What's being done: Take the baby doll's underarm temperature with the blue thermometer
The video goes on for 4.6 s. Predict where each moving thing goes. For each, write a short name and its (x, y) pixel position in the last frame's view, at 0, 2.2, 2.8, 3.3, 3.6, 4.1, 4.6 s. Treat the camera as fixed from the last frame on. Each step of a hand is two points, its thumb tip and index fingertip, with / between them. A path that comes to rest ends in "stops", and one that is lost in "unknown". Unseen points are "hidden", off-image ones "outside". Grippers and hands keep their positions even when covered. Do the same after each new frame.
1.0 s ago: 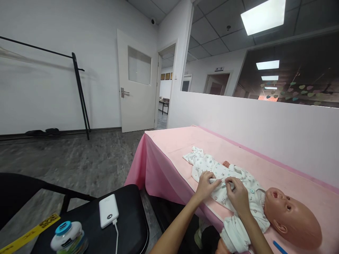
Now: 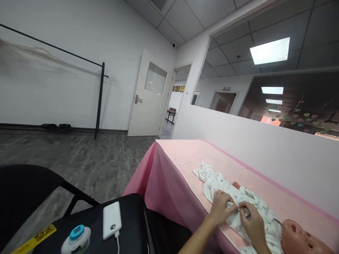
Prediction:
white patterned baby onesie: (237, 205) (234, 197) stops
right hand: (242, 208)/(241, 207) (246, 202)/(243, 202) (267, 221)/(261, 214) outside outside outside outside

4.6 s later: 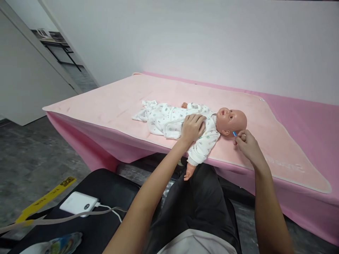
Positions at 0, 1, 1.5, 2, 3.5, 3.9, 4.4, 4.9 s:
blue-capped thermometer: (237, 138) (260, 110) (235, 114) (210, 118) (233, 146) (232, 142) stops
right hand: (235, 138)/(236, 137) (282, 97)/(248, 106) unknown

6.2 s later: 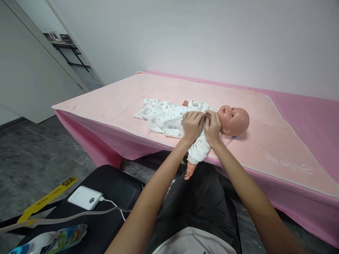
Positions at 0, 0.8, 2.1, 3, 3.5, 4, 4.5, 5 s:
left hand: (204, 116)/(206, 115) (204, 117)/(206, 117) (205, 118)/(205, 117) (201, 116)/(200, 116) (193, 119)/(195, 118) (192, 119)/(193, 119) (192, 116)/(194, 117) (193, 120)/(194, 119)
right hand: (209, 117)/(204, 113) (211, 116)/(207, 113) (210, 119)/(206, 121) (211, 119)/(207, 121) (209, 118)/(206, 116) (203, 118)/(202, 119) stops

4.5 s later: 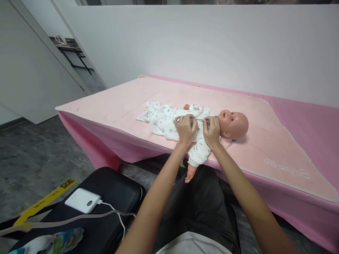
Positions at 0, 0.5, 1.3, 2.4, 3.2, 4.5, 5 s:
blue-capped thermometer: (231, 143) (231, 143) (231, 143) (231, 143) (231, 143) (236, 151) (237, 151)
left hand: (193, 120)/(195, 120) (194, 124)/(195, 122) (195, 121)/(195, 120) (180, 124)/(186, 124) (182, 121)/(189, 118) (200, 121)/(203, 120) (201, 117)/(199, 120)
right hand: (205, 121)/(204, 122) (206, 120)/(204, 122) (206, 122)/(204, 123) (206, 121)/(205, 123) (210, 126)/(203, 123) (235, 159)/(235, 156) (240, 161)/(239, 164)

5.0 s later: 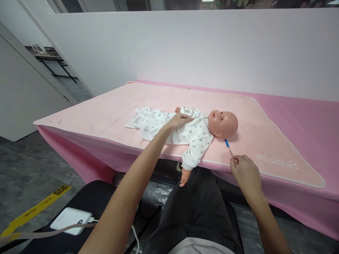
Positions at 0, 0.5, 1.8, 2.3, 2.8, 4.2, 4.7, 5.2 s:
blue-capped thermometer: (230, 150) (224, 131) hidden hidden hidden hidden hidden hidden
left hand: (192, 119)/(191, 123) (184, 106)/(184, 104) (176, 108)/(184, 109) (169, 119)/(173, 120) (194, 109)/(194, 109) (195, 112)/(186, 114) (193, 110)/(184, 115) (191, 109)/(184, 115)
right hand: (234, 160)/(233, 163) (236, 140)/(232, 140) (194, 107)/(195, 113) (198, 114)/(198, 114) (209, 126)/(208, 127) (234, 109)/(228, 112) (234, 108)/(226, 112) (234, 108)/(225, 113)

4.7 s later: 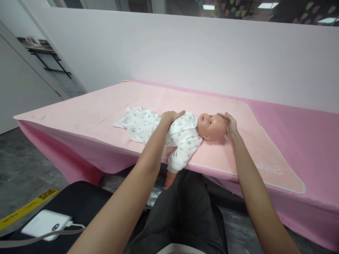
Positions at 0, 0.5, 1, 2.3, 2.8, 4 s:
right hand: (224, 112)/(216, 116) (224, 112)/(215, 117) (224, 112)/(216, 117) (221, 114)/(217, 119) (234, 110)/(225, 112) (220, 115)/(218, 119)

